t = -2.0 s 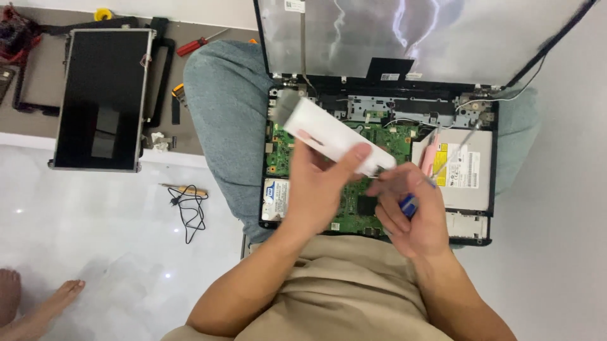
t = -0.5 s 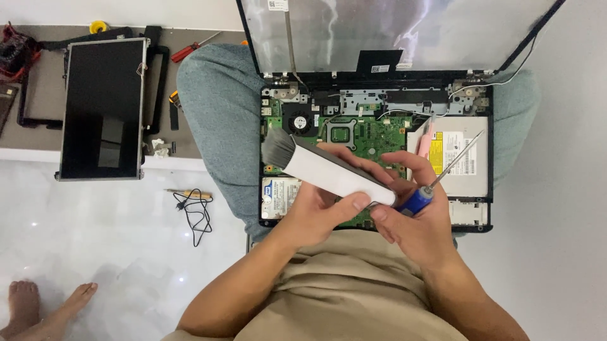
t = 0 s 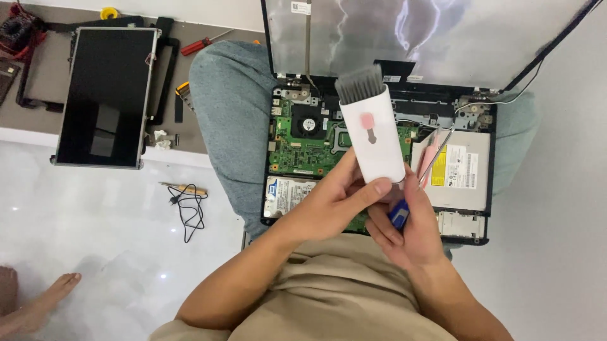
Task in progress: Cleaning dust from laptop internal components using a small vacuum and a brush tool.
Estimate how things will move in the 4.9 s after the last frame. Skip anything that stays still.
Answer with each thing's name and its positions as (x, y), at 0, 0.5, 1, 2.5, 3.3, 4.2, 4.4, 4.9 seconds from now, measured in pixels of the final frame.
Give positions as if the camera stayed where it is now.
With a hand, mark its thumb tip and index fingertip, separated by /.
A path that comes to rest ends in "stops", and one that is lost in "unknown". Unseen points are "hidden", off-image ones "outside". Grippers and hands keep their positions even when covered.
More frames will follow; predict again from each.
white cleaning brush with gray bristles: (371, 129) (379, 130) (375, 146) (366, 177) (187, 150) (182, 96) stops
blue-handled screwdriver: (414, 191) (410, 197) (425, 201) (437, 171) (515, 204) (546, 215) (549, 224) (514, 208)
left hand: (386, 188)/(388, 140) (391, 199)/(389, 151) (361, 191)/(377, 168) (363, 207)/(379, 171) (208, 149)/(194, 139) (220, 146)/(208, 135) (207, 154)/(201, 144) (415, 178)/(417, 146)
right hand: (423, 173)/(379, 168) (421, 180)/(379, 164) (418, 197)/(404, 172) (422, 174)/(411, 142) (510, 184)/(507, 167) (547, 221)/(540, 189) (527, 214)/(554, 199) (488, 205)/(509, 185)

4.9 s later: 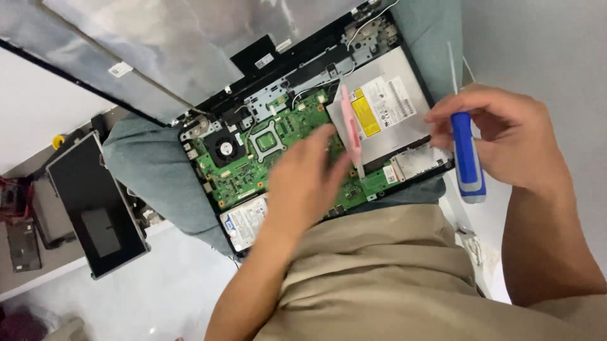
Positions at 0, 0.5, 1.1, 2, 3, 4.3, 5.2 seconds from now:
blue-handled screwdriver: (463, 134) (466, 134) (462, 119) (425, 119) (440, 129) (397, 162) (405, 152)
pink pen-shaped cleaning tool: (351, 128) (400, 116) (421, 112) (386, 120) (400, 119) (367, 146) (373, 148)
left hand: (345, 158)/(327, 128) (393, 164)/(385, 126) (339, 177)/(339, 158) (339, 195)/(343, 184) (323, 193)/(322, 168) (330, 213)/(321, 211) (317, 218)/(315, 211)
right hand: (438, 143)/(442, 113) (425, 141)/(427, 105) (427, 113)/(433, 96) (402, 106)/(382, 95) (411, 116)/(409, 99) (349, 157)/(367, 137) (368, 142)/(377, 135)

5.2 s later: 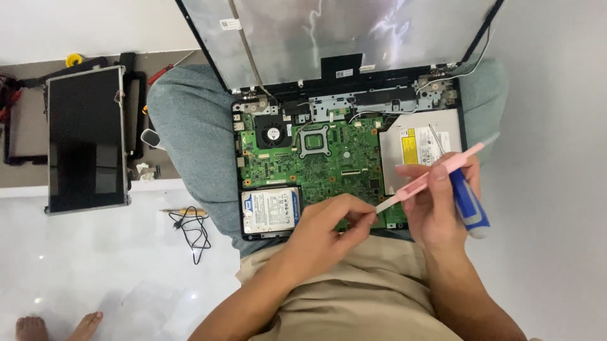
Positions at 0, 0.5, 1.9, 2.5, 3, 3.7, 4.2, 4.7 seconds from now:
blue-handled screwdriver: (461, 187) (450, 201) (341, 183) stops
pink pen-shaped cleaning tool: (436, 174) (432, 184) (352, 165) (375, 77) (389, 71) (387, 68) (415, 72) (418, 71)
left hand: (370, 218)/(371, 212) (365, 219)/(363, 210) (337, 205)/(339, 206) (191, 144)/(196, 137) (192, 143)/(196, 140) (199, 144)/(202, 141) stops
right hand: (442, 166)/(444, 164) (426, 182)/(436, 174) (372, 192)/(367, 177) (373, 81)/(365, 72) (383, 74)/(377, 68) (386, 73)/(381, 67) (411, 76)/(403, 71) (410, 79)/(403, 71)

